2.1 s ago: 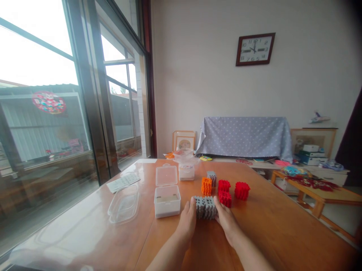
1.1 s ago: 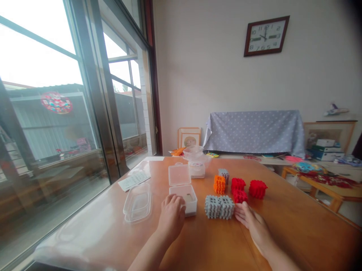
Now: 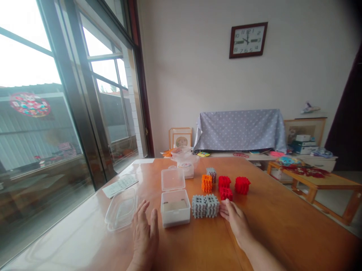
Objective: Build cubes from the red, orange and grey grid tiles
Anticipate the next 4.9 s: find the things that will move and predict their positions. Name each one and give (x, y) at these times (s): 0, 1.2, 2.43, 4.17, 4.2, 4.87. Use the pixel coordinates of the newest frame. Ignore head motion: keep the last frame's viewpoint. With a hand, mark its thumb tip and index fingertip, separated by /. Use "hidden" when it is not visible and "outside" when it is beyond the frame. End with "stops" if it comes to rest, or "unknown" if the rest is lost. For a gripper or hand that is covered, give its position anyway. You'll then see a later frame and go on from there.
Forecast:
right hand: (227, 201)/(221, 203) (225, 200)/(218, 203) (223, 201)/(218, 204) (233, 202)/(228, 209) (233, 202)/(228, 211) (227, 189)/(232, 204)

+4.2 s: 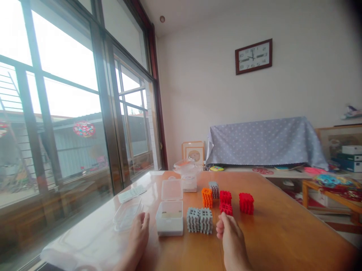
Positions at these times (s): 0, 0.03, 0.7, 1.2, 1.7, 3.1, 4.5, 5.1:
grey grid tile: hidden hidden hidden hidden (193, 210) (193, 210) (177, 210) (178, 216)
left hand: (149, 213)/(149, 214) (149, 213)/(149, 214) (150, 213)/(148, 213) (148, 209)/(145, 207) (170, 203)/(172, 199) (193, 220)/(198, 204) (174, 218)/(178, 210) (174, 215)/(179, 214)
right hand: (222, 214)/(219, 223) (221, 213)/(217, 224) (214, 200)/(220, 216) (215, 224)/(222, 237) (216, 237)/(218, 247) (213, 232)/(214, 240) (211, 233)/(213, 243) (211, 236)/(214, 243)

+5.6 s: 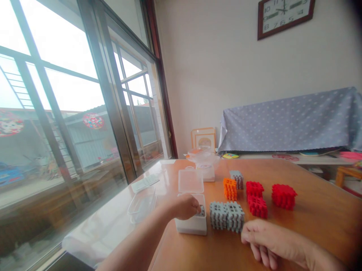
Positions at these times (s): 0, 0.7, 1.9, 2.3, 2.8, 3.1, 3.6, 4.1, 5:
grey grid tile: (218, 206) (218, 206) (195, 207) (198, 209) stops
grey grid tile: hidden hidden (217, 208) (217, 208) (217, 208) (217, 208) (217, 208) (217, 208) (222, 196)
left hand: (193, 212)/(200, 215) (219, 218)/(220, 201) (195, 216)/(195, 203) (197, 212)/(196, 204) (195, 212)/(198, 208) (192, 209)/(198, 206) (192, 210)/(200, 213) (190, 199)/(197, 199) (223, 206)/(225, 193)

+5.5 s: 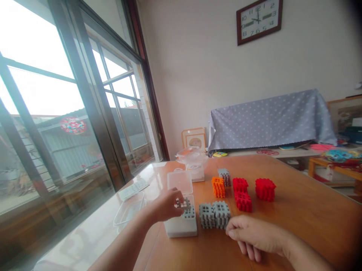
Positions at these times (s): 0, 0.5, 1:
left hand: (180, 212)/(183, 205) (181, 210)/(186, 211) (185, 214)/(189, 220)

